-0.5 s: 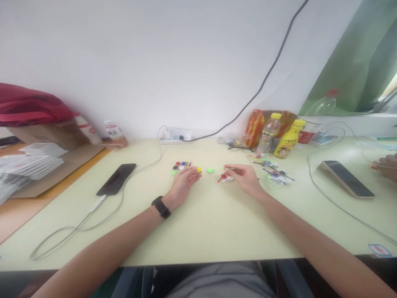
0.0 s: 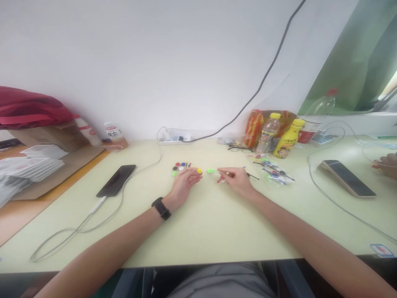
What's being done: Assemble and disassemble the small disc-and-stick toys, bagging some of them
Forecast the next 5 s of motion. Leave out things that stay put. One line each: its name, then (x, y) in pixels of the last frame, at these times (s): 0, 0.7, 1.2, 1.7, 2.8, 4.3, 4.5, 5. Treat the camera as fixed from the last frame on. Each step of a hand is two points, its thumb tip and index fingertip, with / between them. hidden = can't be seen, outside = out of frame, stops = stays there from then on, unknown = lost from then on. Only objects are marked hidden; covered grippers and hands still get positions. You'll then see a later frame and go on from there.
yellow disc-and-stick toy: (199, 171) (203, 172) (207, 181) (211, 182) (215, 177) stops
green disc: (210, 171) (210, 171) (210, 171) (210, 171) (209, 189) (213, 186) (213, 187) (220, 199)
green stick: (231, 172) (226, 176) (231, 173) (228, 174) (220, 179) (217, 187) (217, 187) (211, 188)
left hand: (197, 169)/(196, 171) (202, 172)/(201, 171) (207, 185)/(206, 183) (199, 188)/(208, 184) (215, 195)/(212, 190) (217, 192)/(221, 185) (217, 192)/(221, 184) (213, 192)/(218, 186)
right hand: (220, 173)/(217, 171) (226, 172)/(221, 163) (230, 166)/(230, 159) (227, 173)/(223, 168) (227, 176)/(226, 179) (224, 190)/(218, 190) (224, 190)/(218, 191) (227, 187)/(221, 187)

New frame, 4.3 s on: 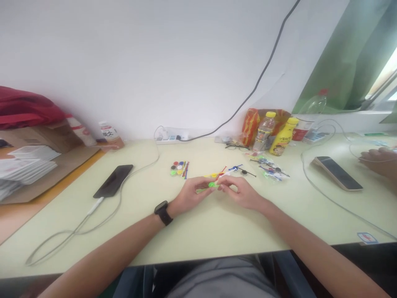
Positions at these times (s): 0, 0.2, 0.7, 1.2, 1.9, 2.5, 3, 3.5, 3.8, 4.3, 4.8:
green disc: (212, 185) (212, 186) (219, 197) (223, 196) (211, 187) (212, 184) (210, 182) (217, 186) stops
left hand: (216, 190)/(220, 183) (215, 190)/(220, 182) (212, 190)/(217, 184) (223, 205)/(228, 187) (215, 189)/(214, 186) (216, 189)/(215, 182) (213, 186)/(213, 182) (216, 191)/(217, 189) (215, 188)/(214, 182) (213, 186)/(212, 181) (215, 190)/(215, 184)
right hand: (222, 187)/(217, 188) (223, 188)/(217, 189) (225, 185)/(219, 185) (222, 181)/(224, 185) (228, 173)/(228, 176) (222, 182)/(219, 182) (222, 184)/(219, 185) (223, 182)/(220, 182) (225, 181)/(221, 169) (225, 182)/(232, 193) (220, 188)/(222, 184)

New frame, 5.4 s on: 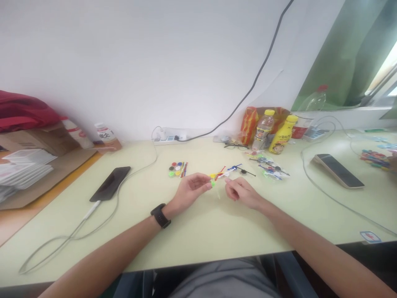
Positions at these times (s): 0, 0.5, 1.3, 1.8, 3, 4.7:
right hand: (225, 180)/(232, 200) (221, 185)/(217, 168) (222, 187)/(218, 166) (220, 186)/(225, 192) (230, 176)/(236, 191) (229, 175)/(228, 172)

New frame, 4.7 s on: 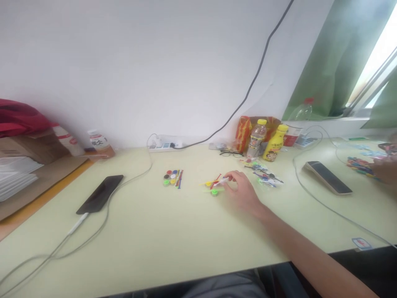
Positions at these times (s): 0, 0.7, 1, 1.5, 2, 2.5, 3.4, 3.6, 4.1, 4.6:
white disc-and-stick toy: (223, 182) (223, 182) (218, 184) (217, 186) (215, 188) (213, 191) stops
blue disc-and-stick toy: hidden hidden (221, 179) (218, 187) stops
black disc-and-stick toy: hidden (237, 176) (228, 180) (226, 187) (224, 196) stops
clear plastic bag: hidden hidden hidden hidden hidden (234, 149) (206, 190) (210, 182) (216, 197) (215, 199)
right hand: (225, 183)/(225, 180) (232, 176)/(231, 171) (222, 182)/(218, 180) (222, 193)/(217, 182) (236, 156)/(232, 151) (235, 143)/(234, 141) (220, 170)/(222, 172) (227, 164)/(227, 166) (213, 179)/(214, 181) (214, 200)/(210, 196)

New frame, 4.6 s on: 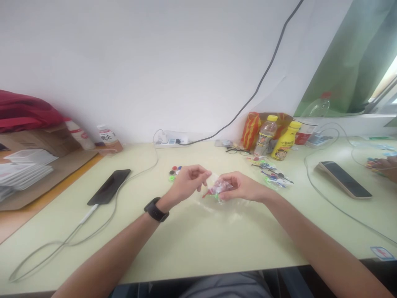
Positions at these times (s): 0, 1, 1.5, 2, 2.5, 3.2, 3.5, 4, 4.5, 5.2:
yellow disc-and-stick toy: (215, 185) (215, 185) (215, 185) (215, 185) (215, 185) (210, 183) (211, 177) (212, 174) (225, 146) (215, 164)
clear plastic bag: (221, 197) (218, 151) (213, 159) (212, 170) (211, 167) (190, 138) (195, 150) (191, 155) (199, 191) (203, 186)
left hand: (212, 174)/(209, 180) (229, 173)/(228, 171) (218, 145)/(214, 150) (222, 192)/(237, 179) (212, 179)/(223, 176) (187, 140)/(190, 141) (188, 147)/(191, 151) (180, 148)/(184, 153) (199, 175)/(203, 178) (209, 174)/(213, 177)
right hand: (219, 199)/(215, 193) (220, 143)/(212, 135) (232, 152)/(204, 154) (218, 173)/(204, 172) (221, 171)/(205, 161) (209, 187)/(207, 188) (212, 180)/(211, 181) (213, 172)/(213, 172) (229, 143)/(230, 144) (220, 160)/(216, 164)

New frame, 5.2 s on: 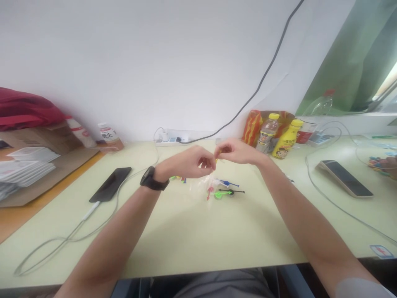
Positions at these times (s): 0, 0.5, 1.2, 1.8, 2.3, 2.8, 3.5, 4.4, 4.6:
yellow disc-and-stick toy: (215, 162) (212, 166) (208, 178) (215, 164) (197, 149) (202, 156) (210, 165) (213, 167) (212, 167)
black disc-and-stick toy: (231, 192) (231, 192) (231, 192) (231, 192) (231, 192) (232, 189) (228, 162) (231, 154) (227, 157)
clear plastic bag: (203, 184) (204, 181) (211, 172) (217, 148) (191, 135) (200, 149) (216, 155) (220, 152) (219, 152)
left hand: (210, 172)/(214, 175) (211, 170)/(214, 173) (215, 160)/(216, 162) (217, 169)/(220, 162) (204, 146)/(204, 145) (214, 163)/(212, 156) (215, 173)/(215, 165) (216, 175)/(218, 165) (217, 175)/(218, 166)
right hand: (220, 158)/(216, 162) (221, 156)/(215, 158) (220, 154)/(213, 144) (223, 131)/(223, 126) (224, 191)/(227, 186) (227, 190)/(225, 187) (230, 155)/(232, 155) (233, 144)/(234, 147) (230, 147)/(232, 149)

